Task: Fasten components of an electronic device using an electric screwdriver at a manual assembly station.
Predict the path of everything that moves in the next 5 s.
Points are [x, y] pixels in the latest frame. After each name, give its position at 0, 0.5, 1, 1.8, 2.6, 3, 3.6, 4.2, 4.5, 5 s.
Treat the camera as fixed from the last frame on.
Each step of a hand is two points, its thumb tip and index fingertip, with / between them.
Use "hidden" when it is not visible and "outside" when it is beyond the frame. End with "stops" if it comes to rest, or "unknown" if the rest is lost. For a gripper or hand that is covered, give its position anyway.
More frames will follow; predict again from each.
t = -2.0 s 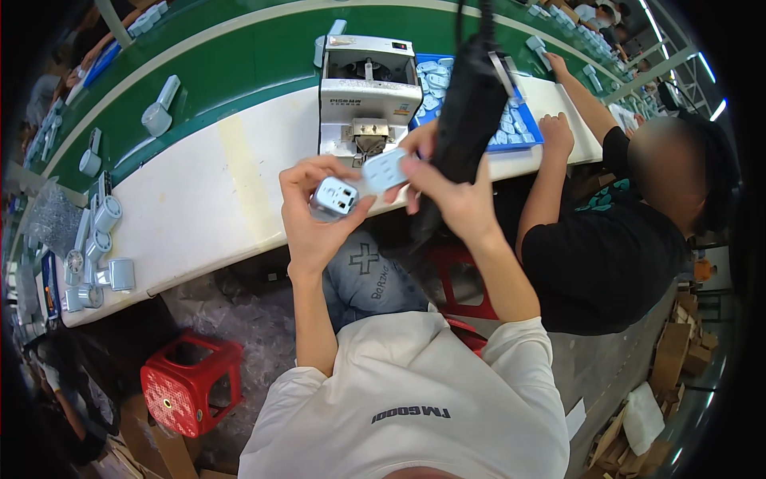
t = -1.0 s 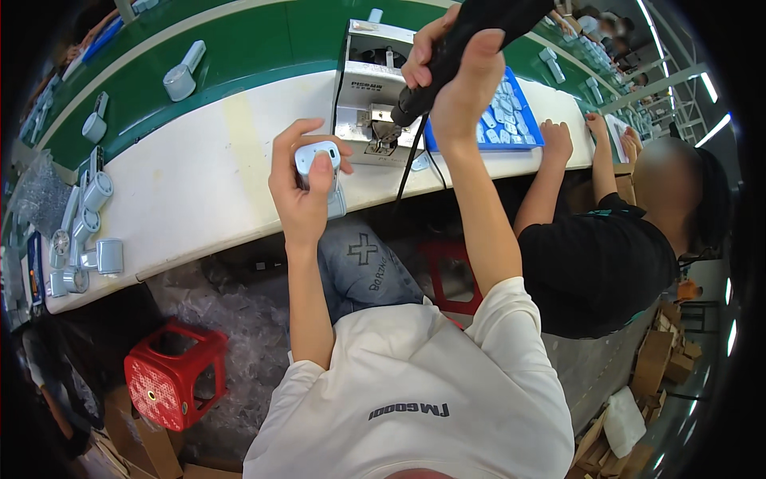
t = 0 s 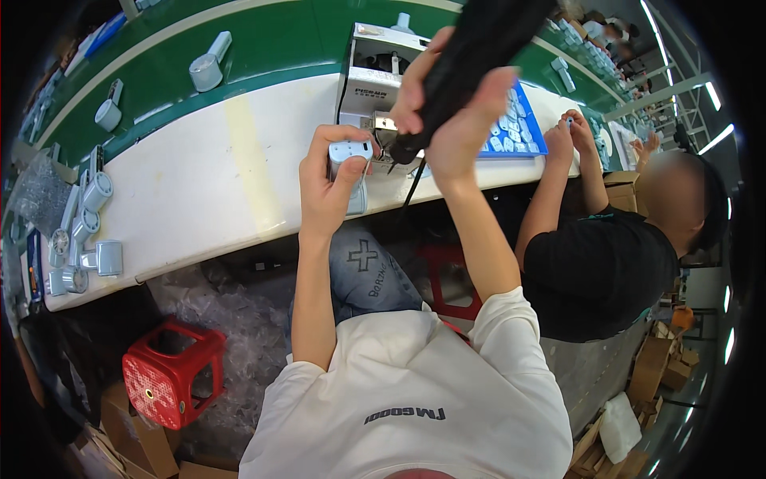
black electric screwdriver: [467, 66] [391, 43] [375, 51] [446, 58] [438, 50] [390, 56] [387, 58] [485, 233] [466, 287] [436, 279]
light blue handheld fan: [351, 168] [348, 167] [347, 167] [349, 170] [348, 170] [350, 169] [345, 175] [276, 26] [349, 15] [349, 15]
light blue handheld fan: [209, 66] [209, 66] [209, 66] [209, 66] [209, 66] [209, 66] [209, 66] [209, 66] [390, 14] [307, 44]
left hand: [363, 158]/[361, 137] [363, 165]/[359, 143] [365, 165]/[357, 144] [363, 171]/[362, 145] [356, 171]/[356, 143] [364, 169]/[357, 142] [362, 167]/[354, 144] [311, 22]/[296, 15] [355, 25]/[333, 18] [363, 45]/[363, 49]
right hand: [537, 80]/[426, 44] [627, 45]/outside outside/[336, 3] [487, 70]/[415, 48] [605, 2]/outside [638, 50]/outside outside/[345, 8] [497, 257]/[453, 248] [476, 299]/[447, 295] [448, 288]/[424, 288]

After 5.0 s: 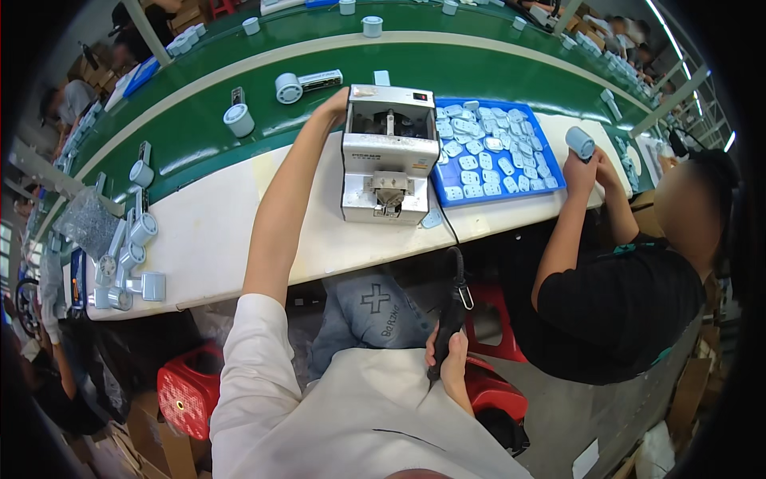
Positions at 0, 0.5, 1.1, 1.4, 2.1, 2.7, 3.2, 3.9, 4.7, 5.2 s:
black electric screwdriver: [449, 323] [464, 325] [499, 305] [537, 159] [494, 103] [338, 280] [334, 306] [329, 307] [386, 261] [396, 226]
light blue handheld fan: [316, 109] [252, 160] [189, 204] stops
light blue handheld fan: [238, 116] [238, 116] [268, 111] [265, 96] [305, 243] [333, 234] [319, 256] [321, 247] [338, 236] [335, 231]
small light blue end cap: hidden hidden hidden hidden hidden [332, 231] [331, 242] [328, 238] [344, 225] [339, 215]
left hand: [374, 98]/[376, 101] [241, 168]/[243, 156] [290, 93]/[265, 101] [268, 100]/[256, 88] [326, 237]/[308, 208] [351, 243]/[331, 211] [339, 258]/[330, 218] [345, 251]/[335, 219] [362, 249]/[357, 215] [360, 230]/[355, 201]
right hand: [458, 332]/[439, 332] [476, 325]/[451, 322] [469, 318]/[475, 308] [507, 185]/[516, 183] [486, 136]/[502, 122] [365, 256]/[359, 244] [365, 279]/[349, 263] [358, 284]/[343, 264] [366, 249]/[377, 242] [372, 227]/[362, 206]

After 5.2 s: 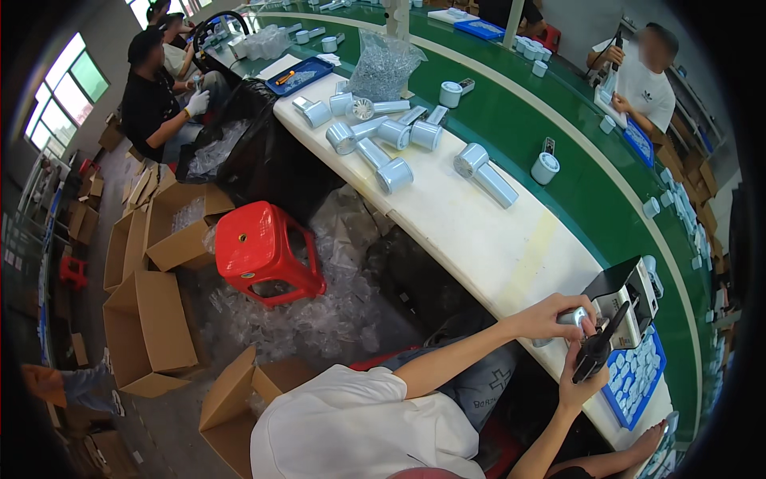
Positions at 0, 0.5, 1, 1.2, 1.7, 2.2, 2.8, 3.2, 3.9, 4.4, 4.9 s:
black electric screwdriver: [591, 356] [604, 355] [570, 365] [580, 352] [573, 348] [629, 358] [675, 339] [664, 329] [670, 336] [679, 310] [668, 301]
light blue handheld fan: [567, 321] [571, 323] [571, 323] [567, 323] [563, 319] [567, 325] [579, 331] [576, 335] [576, 328] stops
right hand: [578, 340]/[592, 326] [583, 331]/[592, 319] [575, 342]/[586, 333] [569, 348]/[589, 334] [563, 347]/[584, 334] [585, 347]/[598, 339] [680, 362]/[664, 320] [671, 352]/[650, 311] [684, 360]/[657, 317] [696, 370]/[682, 283] [665, 358]/[654, 274]

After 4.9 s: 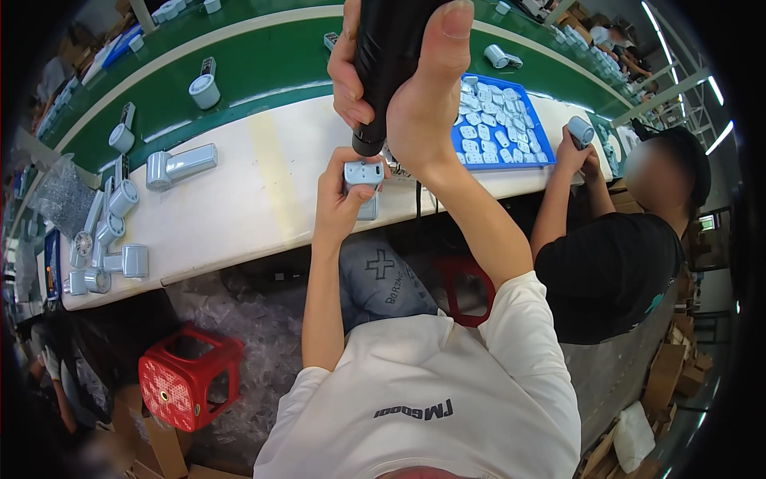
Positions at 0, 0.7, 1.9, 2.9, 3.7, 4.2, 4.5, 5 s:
black electric screwdriver: [389, 62] [479, 66] [423, 56] [547, 76] [495, 190] [489, 198] [503, 189] [504, 175]
light blue handheld fan: [364, 184] [372, 182] [364, 186] [359, 174] [415, 15] stops
small light blue end cap: [364, 172] [359, 165] [363, 170] [349, 177] hidden hidden hidden hidden
light blue handheld fan: [332, 43] [332, 43] [332, 43] [332, 43] [332, 43] [465, 22] outside [232, 109]
left hand: [374, 189]/[369, 160] [364, 176]/[366, 151] [365, 195]/[366, 156] [350, 191]/[343, 153] [399, 48]/[400, 36] [421, 61]/[435, 49] [349, 22]/[350, 8] [214, 148]/[210, 117]
right hand: [475, 141]/[342, 58] [536, 89]/[440, 66] [551, 56]/[361, 30] [601, 135]/[444, 104] [491, 203]/[477, 185] [483, 202]/[469, 192] [505, 198]/[477, 187] [507, 192]/[482, 174]

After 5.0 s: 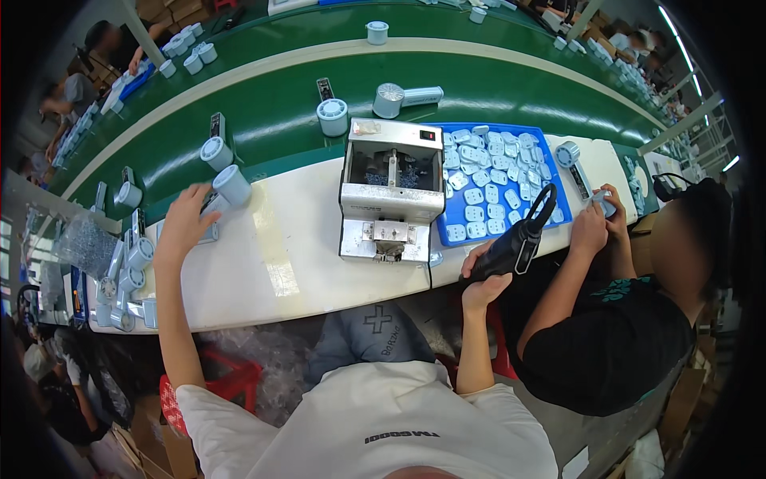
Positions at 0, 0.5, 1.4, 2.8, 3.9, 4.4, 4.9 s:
black electric screwdriver: [505, 254] [511, 239] [498, 240] [508, 135] [504, 273] [426, 188] [431, 202]
light blue handheld fan: [224, 193] [237, 244] stops
light blue handheld fan: [332, 113] [337, 113] [185, 292] [172, 298] stops
light blue handheld fan: [217, 148] [217, 148] [217, 148] [340, 311] [329, 328] [329, 328] [328, 322]
left hand: [218, 216]/[212, 185] [333, 137]/[343, 103] [192, 234]/[174, 215] [352, 297]/[345, 248] [370, 302]/[359, 267] [351, 310]/[348, 270] [353, 301]/[350, 264]
right hand: [502, 280]/[484, 248] [510, 265]/[486, 238] [494, 267]/[480, 239] [493, 168]/[509, 159] [474, 301]/[445, 270] [459, 225]/[399, 186] [482, 231]/[391, 202]

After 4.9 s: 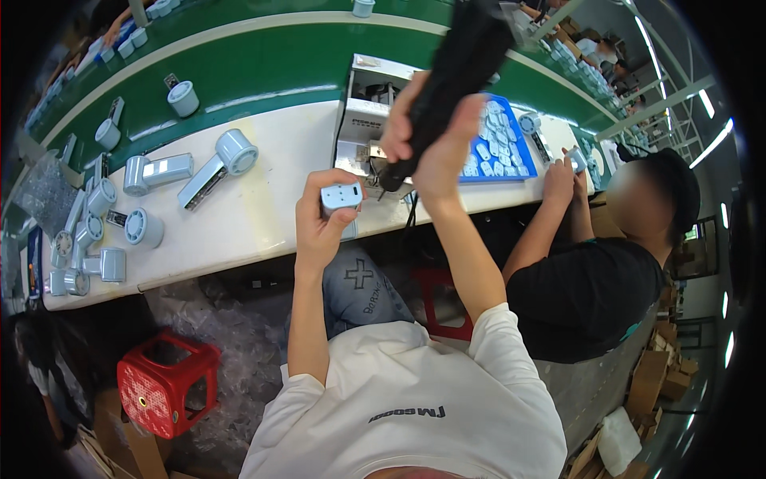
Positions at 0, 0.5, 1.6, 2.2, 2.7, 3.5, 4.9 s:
black electric screwdriver: [452, 86] [393, 70] [529, 116] [441, 87] [502, 89] [380, 93] [496, 146]
light blue handheld fan: [342, 206] [344, 203] [345, 206] [343, 208] [344, 208] [343, 210] [338, 40]
left hand: [354, 208]/[347, 177] [359, 204]/[348, 180] [364, 210]/[352, 176] [359, 210]/[348, 183] [359, 218]/[349, 183] [363, 218]/[346, 183] [333, 6]/[334, 15]
right hand: [501, 101]/[408, 96] [560, 1]/[344, 40] [595, 190]/[465, 92] [476, 93]/[405, 90] [578, 120]/[451, 70] [557, 23]/[320, 59] [492, 174]/[469, 146]

